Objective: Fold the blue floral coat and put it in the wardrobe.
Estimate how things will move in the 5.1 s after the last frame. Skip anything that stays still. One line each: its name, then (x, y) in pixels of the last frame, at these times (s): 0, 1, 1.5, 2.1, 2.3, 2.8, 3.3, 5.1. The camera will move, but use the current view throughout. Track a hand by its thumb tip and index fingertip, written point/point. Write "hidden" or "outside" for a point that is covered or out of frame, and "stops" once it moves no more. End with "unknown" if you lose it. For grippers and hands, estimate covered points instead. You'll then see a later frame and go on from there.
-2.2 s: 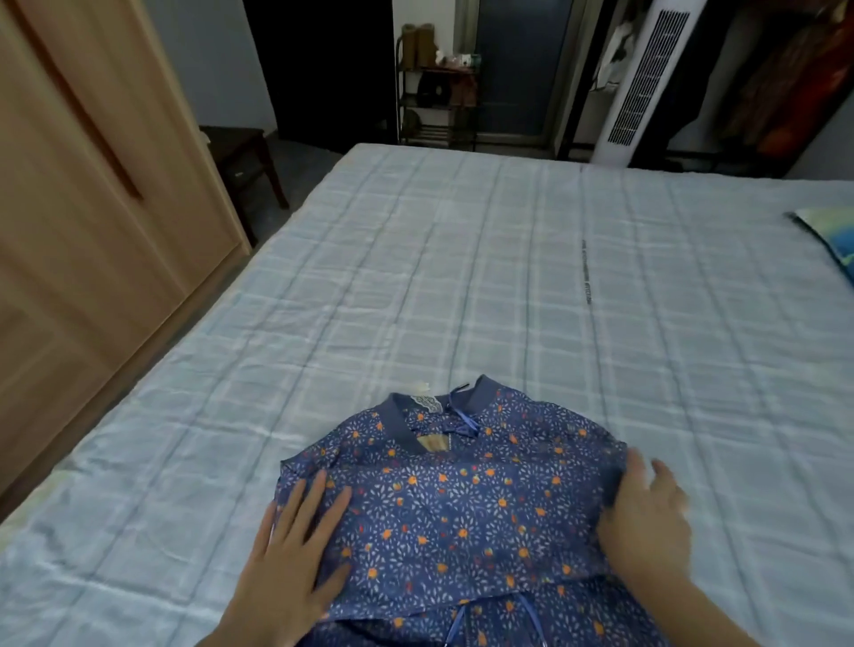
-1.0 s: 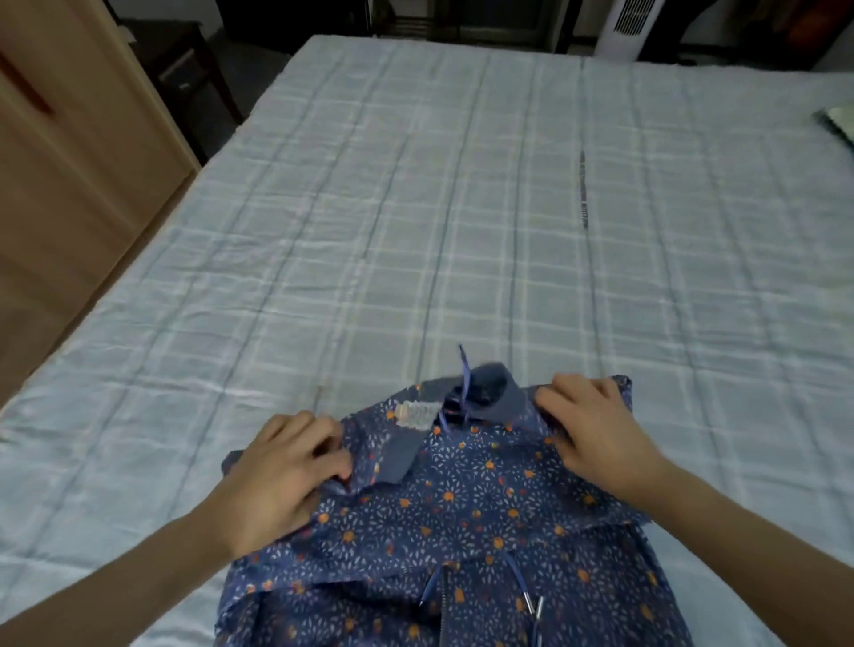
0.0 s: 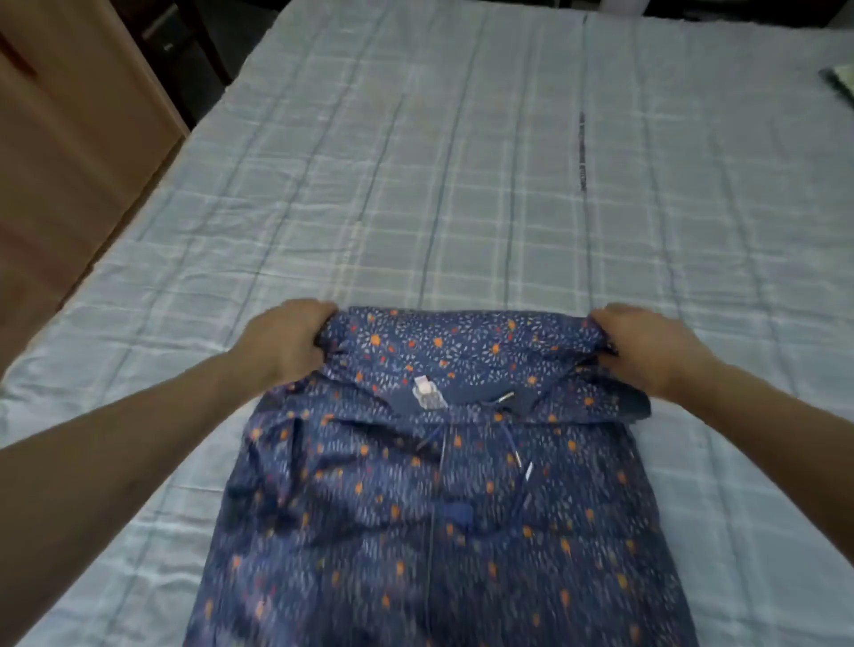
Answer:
blue floral coat: (447, 474) (440, 574) (444, 577) (451, 600) (444, 635) (442, 621) (444, 628) (436, 571)
left hand: (319, 350)/(333, 327) (333, 469)/(349, 426) (296, 489)/(319, 407) outside outside (288, 542)/(304, 487) (461, 583)/(452, 521) outside/(370, 644)
right hand: (595, 355)/(593, 332) (556, 491)/(554, 442) (585, 499)/(586, 445) outside outside (598, 592)/(616, 520) outside/(536, 602) outside

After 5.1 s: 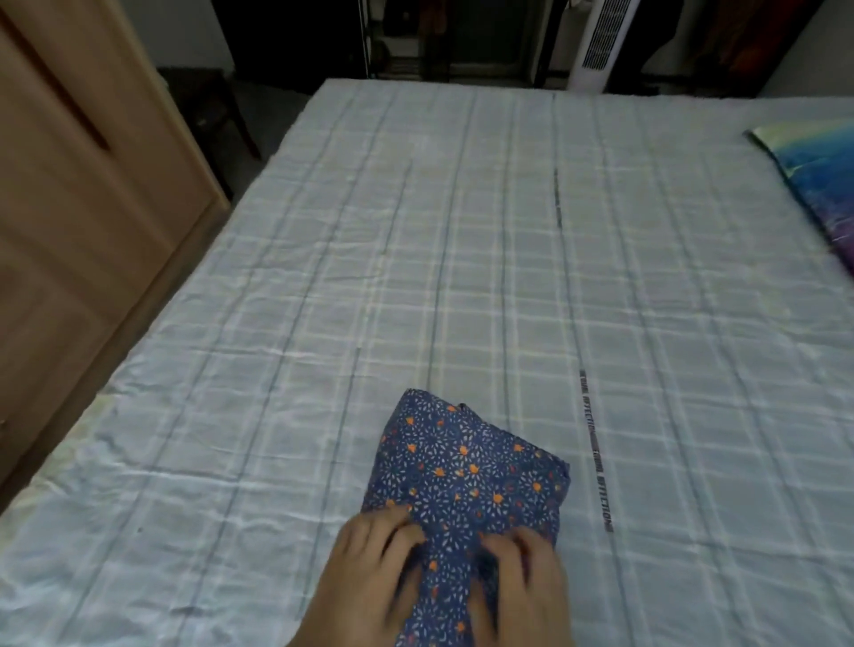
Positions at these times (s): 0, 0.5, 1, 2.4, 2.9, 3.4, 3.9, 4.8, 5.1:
blue floral coat: (460, 500) (455, 489) (450, 476) hidden hidden hidden hidden hidden hidden

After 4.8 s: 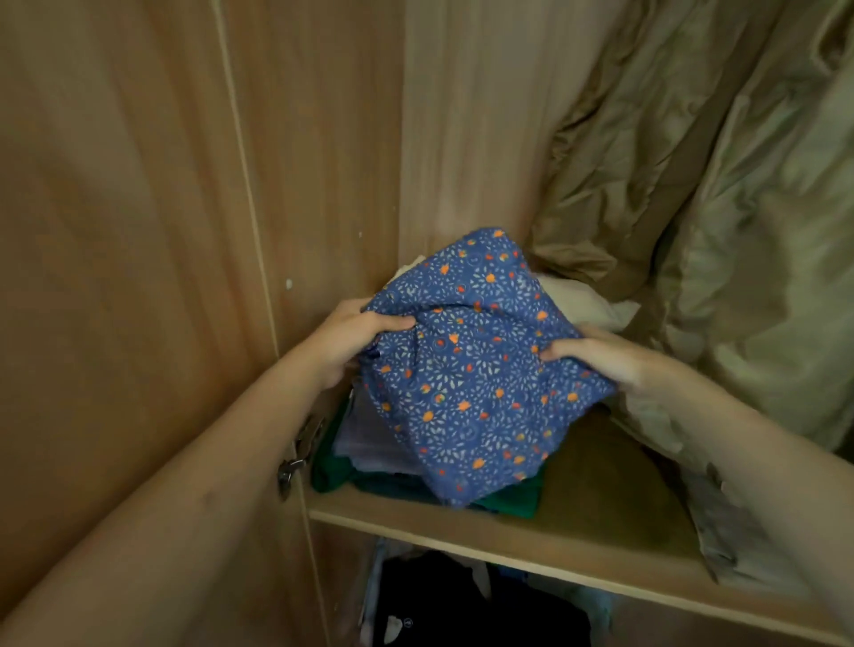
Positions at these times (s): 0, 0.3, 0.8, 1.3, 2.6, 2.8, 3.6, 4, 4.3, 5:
blue floral coat: (478, 367) (456, 377) (434, 422) (430, 432) (436, 458) stops
wooden wardrobe door: (133, 307) (133, 307) (133, 307) (133, 307) (133, 307) (133, 307) (113, 509) (192, 498) (292, 518) (390, 451)
left hand: (416, 321)/(415, 312) (393, 365)/(387, 368) (409, 381)/(407, 349) (417, 404)/(411, 377) outside outside unknown
right hand: (541, 356)/(528, 344) (488, 318)/(500, 308) (418, 383)/(432, 353) (430, 408)/(440, 374) outside/(470, 611) outside outside outside outside unknown

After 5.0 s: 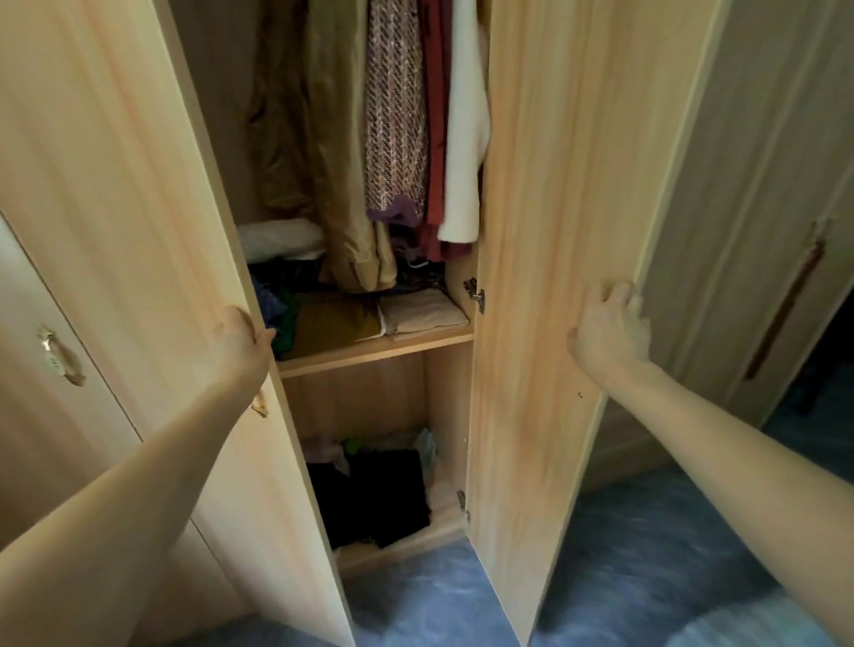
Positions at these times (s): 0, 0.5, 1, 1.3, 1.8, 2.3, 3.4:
wooden wardrobe door: (167, 313) (169, 319) (166, 324) (166, 303) (186, 285) (190, 276) (205, 281)
wooden wardrobe door: (567, 293) (558, 299) (452, 298) (415, 270) (412, 249) (404, 243) (405, 259)
left hand: (266, 327)/(243, 334) (268, 326)/(247, 331) (272, 327)/(254, 331) (279, 322)/(261, 325) (286, 305)/(290, 299) (284, 295)/(291, 288) (303, 305)/(302, 302)
right hand: (579, 334)/(599, 301) (588, 348)/(598, 323) (429, 344)/(411, 323) (379, 334)/(366, 301) (344, 309)/(354, 292) (341, 294)/(339, 281) (341, 302)/(342, 288)

